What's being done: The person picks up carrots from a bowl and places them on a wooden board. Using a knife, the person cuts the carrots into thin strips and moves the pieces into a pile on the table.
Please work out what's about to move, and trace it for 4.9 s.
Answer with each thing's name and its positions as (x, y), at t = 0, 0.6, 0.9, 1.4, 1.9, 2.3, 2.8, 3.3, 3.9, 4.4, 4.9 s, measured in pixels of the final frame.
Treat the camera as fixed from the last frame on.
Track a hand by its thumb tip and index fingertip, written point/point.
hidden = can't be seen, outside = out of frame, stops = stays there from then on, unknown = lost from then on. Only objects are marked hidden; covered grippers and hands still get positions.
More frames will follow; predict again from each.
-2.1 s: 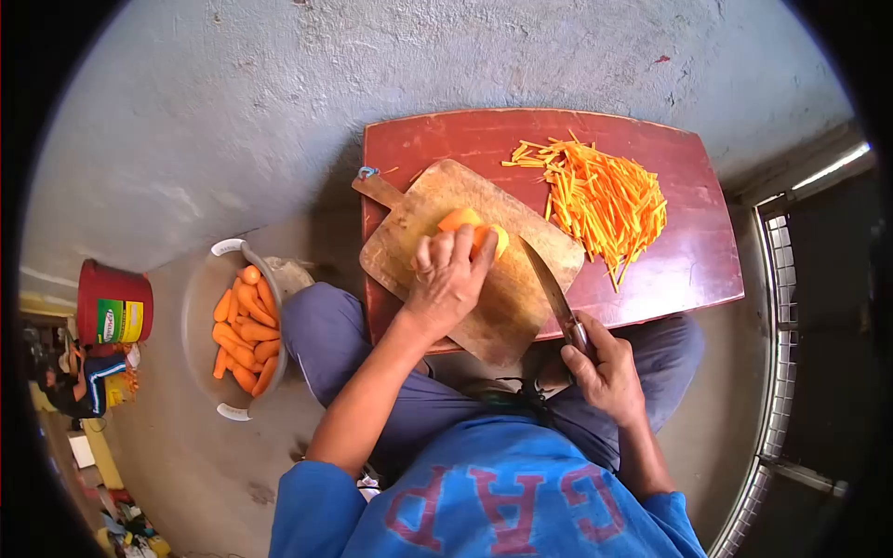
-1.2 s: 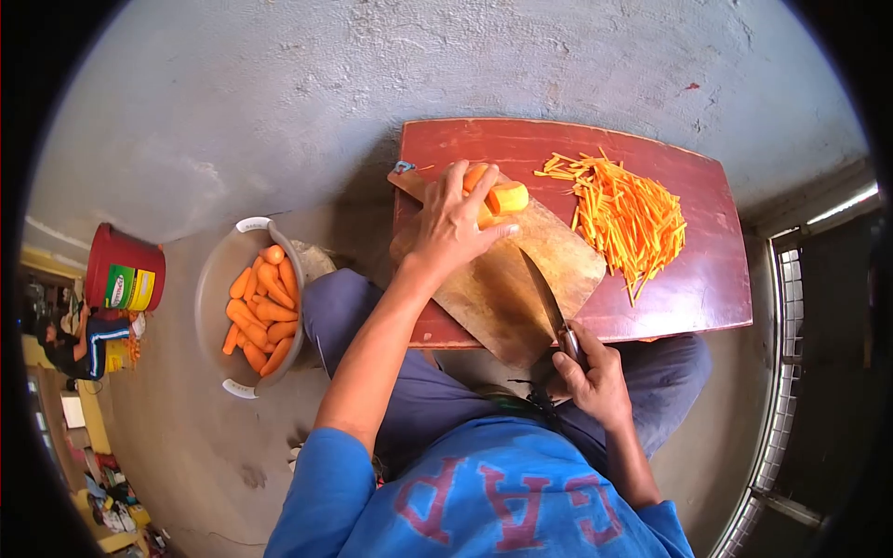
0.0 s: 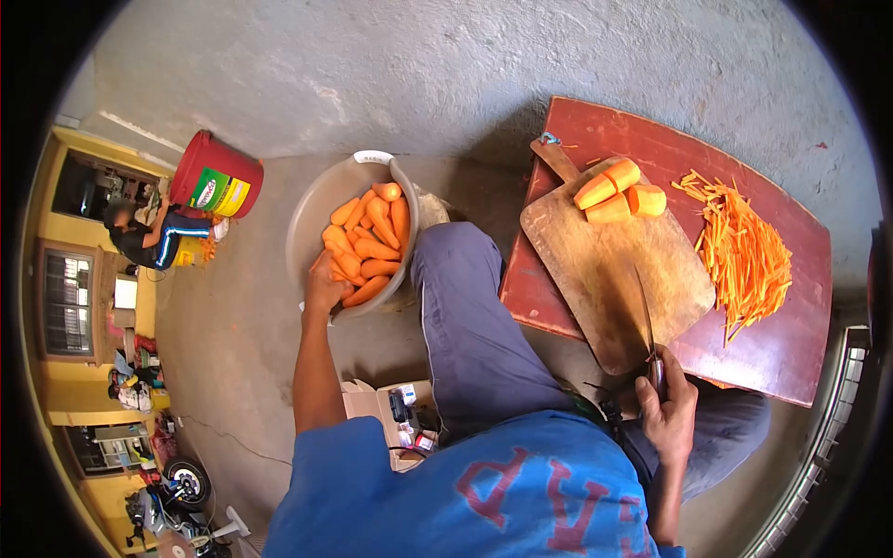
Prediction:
kitchen knife: (650, 335) (658, 330) (671, 348) (662, 340) (651, 355) (650, 351) (658, 355) (657, 344) (662, 322) (652, 333) (640, 308)
short whole carrot: (329, 271) (562, 236) (661, 307) (651, 312) (647, 293) (655, 299) (669, 305) (671, 298) stops
left hand: (345, 280)/(331, 248) (533, 243)/(542, 209) (630, 315)/(638, 289) (622, 328)/(634, 291) (621, 314)/(623, 266) (624, 309)/(644, 277) (622, 310)/(639, 293) (611, 308)/(636, 292) (626, 308)/(637, 292) (615, 308)/(635, 294) (626, 312)/(636, 297)
right hand: (644, 378)/(656, 345) (650, 377)/(660, 348) (659, 393)/(673, 363) (650, 389)/(665, 355) (637, 406)/(657, 369) (640, 403)/(654, 368) (650, 411)/(667, 370) (652, 404)/(670, 360) (660, 375)/(670, 345) (650, 397)/(667, 348) (637, 360)/(649, 334)

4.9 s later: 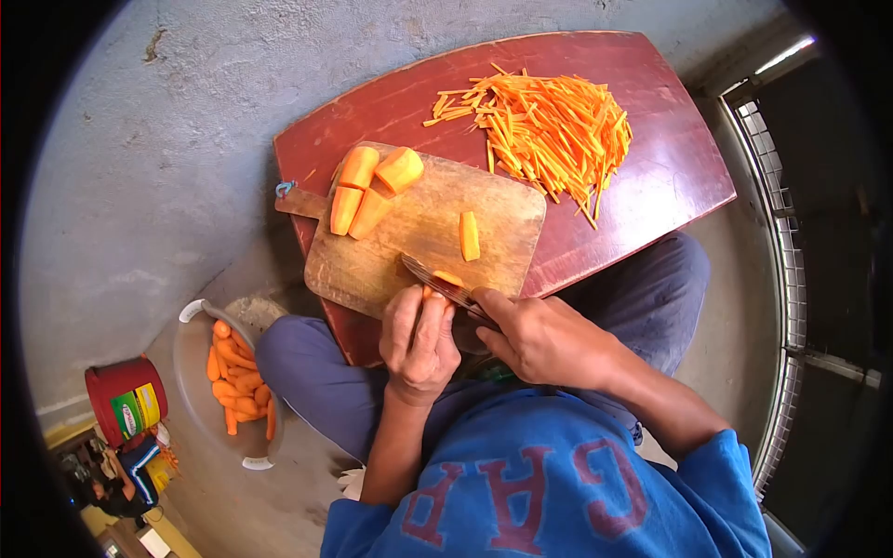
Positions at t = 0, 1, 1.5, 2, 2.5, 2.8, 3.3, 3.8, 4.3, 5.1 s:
kitchen knife: (452, 290) (438, 296) (433, 285) (455, 309) (444, 307) (441, 309) (448, 299) (436, 308) stops
left hand: (443, 304)/(437, 288) (434, 308)/(433, 290) (436, 305)/(434, 294) (437, 305)/(426, 292) (432, 305)/(427, 293) (434, 307)/(433, 294) (438, 308)/(428, 298) (428, 311)/(430, 297) (427, 312)/(429, 300) (435, 310)/(427, 299)
right hand: (486, 342)/(482, 305) (471, 349)/(475, 314) (460, 324)/(465, 296) (493, 361)/(492, 335) (485, 367)/(487, 337) (479, 364)/(481, 333) (481, 350)/(483, 325) (473, 363)/(481, 335) (476, 351)/(479, 321) (474, 355)/(472, 324)

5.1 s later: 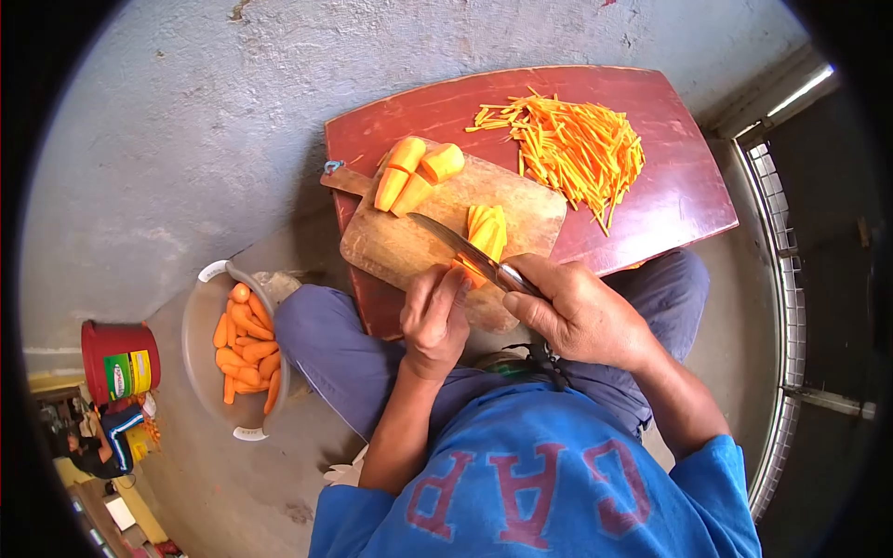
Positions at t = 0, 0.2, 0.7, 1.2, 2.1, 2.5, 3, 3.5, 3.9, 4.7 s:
kitchen knife: (479, 257) (468, 263) (469, 268) (481, 272) (470, 260) (467, 262) (464, 268) (473, 280) (476, 260) (466, 264)
right hand: (505, 301)/(503, 280) (500, 313)/(499, 290) (494, 317)/(501, 292) (506, 309)/(509, 293) (496, 305)/(498, 290) (499, 310)/(492, 289) (496, 322)/(496, 290) (495, 318)/(503, 297) (500, 300)/(504, 288) (490, 314)/(492, 289)

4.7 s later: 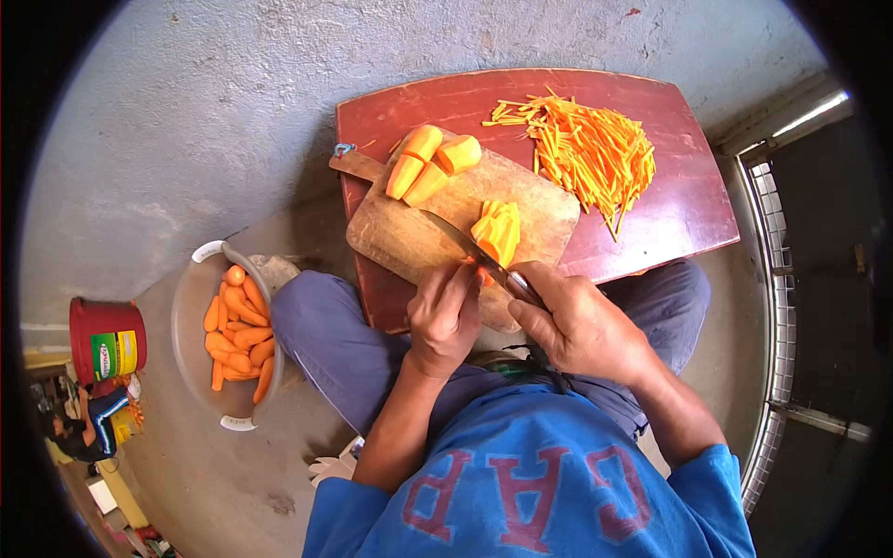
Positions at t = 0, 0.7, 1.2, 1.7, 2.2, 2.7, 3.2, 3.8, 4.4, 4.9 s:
kitchen knife: (487, 259) (490, 260) (487, 262) (491, 281) (499, 251) (489, 264) (522, 250) (548, 290) (506, 272) (498, 276)
left hand: (476, 273)/(474, 263) (477, 274)/(476, 262) (471, 275)/(475, 263) (469, 278)/(470, 266) (475, 274)/(473, 257) (473, 275)/(473, 263) (484, 282)/(470, 234) (490, 274)/(464, 246) (483, 286)/(457, 247) (483, 286)/(463, 257)
right hand: (511, 312)/(511, 287) (517, 315)/(513, 289) (511, 313)/(511, 292) (512, 316)/(518, 298) (526, 304)/(525, 281) (511, 308)/(514, 291) (543, 308)/(541, 279) (568, 336)/(563, 312) (526, 314)/(516, 284) (515, 312)/(509, 281)

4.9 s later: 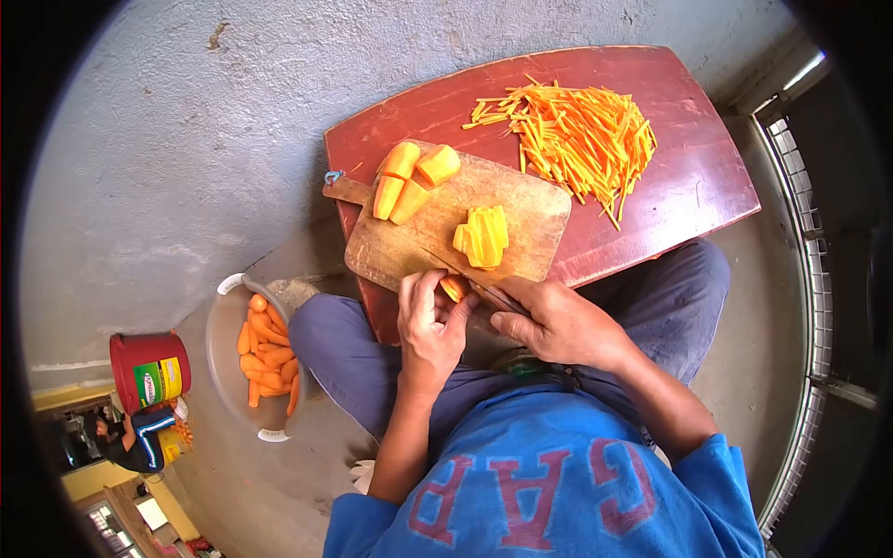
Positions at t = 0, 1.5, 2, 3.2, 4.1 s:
kitchen knife: (477, 287) (485, 303) (476, 295) (557, 256) (538, 264)
short whole carrot: (453, 289) (456, 291) (454, 291) (463, 271) (455, 239)
left hand: (472, 296)/(447, 270) (467, 302)/(441, 274) (464, 305)/(438, 276) (475, 279)/(464, 247) (499, 260)/(457, 198)
right hand: (495, 323)/(491, 290) (512, 343)/(511, 317) (496, 328)/(497, 308) (572, 288)/(555, 267) (552, 280)/(542, 286)

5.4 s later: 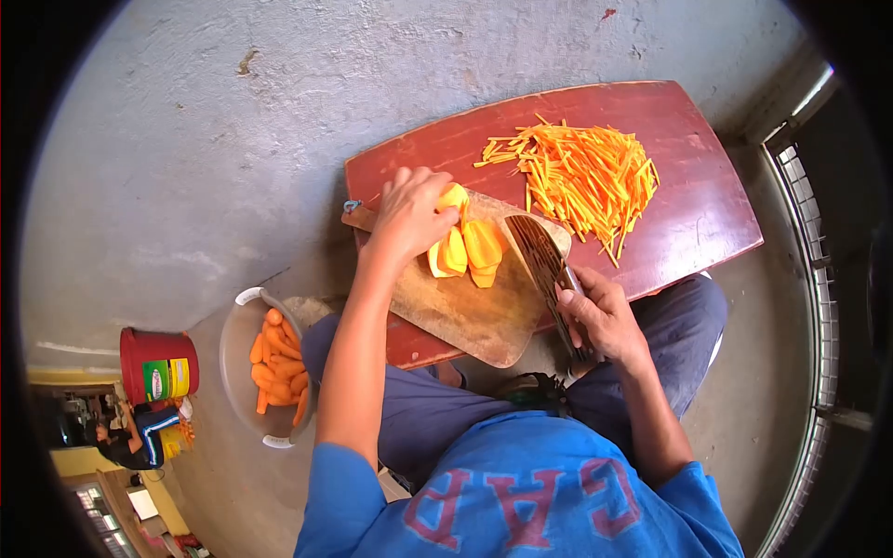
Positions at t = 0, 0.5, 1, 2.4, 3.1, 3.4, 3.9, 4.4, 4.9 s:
kitchen knife: (546, 265) (550, 268) (516, 321) (514, 332) (501, 351) (502, 349) (485, 331) (492, 334) (480, 324)
thick peeled carrot chunk: (449, 199) (454, 238) (473, 310) (469, 310) (469, 317) stops
left hand: (446, 209)/(446, 177) (463, 262)/(449, 221) (486, 331)/(471, 308) (478, 326)/(461, 305) (463, 333)/(466, 312) stops
right hand: (559, 292)/(549, 273) (560, 298)/(549, 276) (538, 378)/(534, 337) (531, 375)/(533, 338) (529, 414)/(525, 361) (533, 412)/(528, 362) (514, 385)/(506, 337) (524, 386)/(518, 341) (510, 374)/(500, 329)

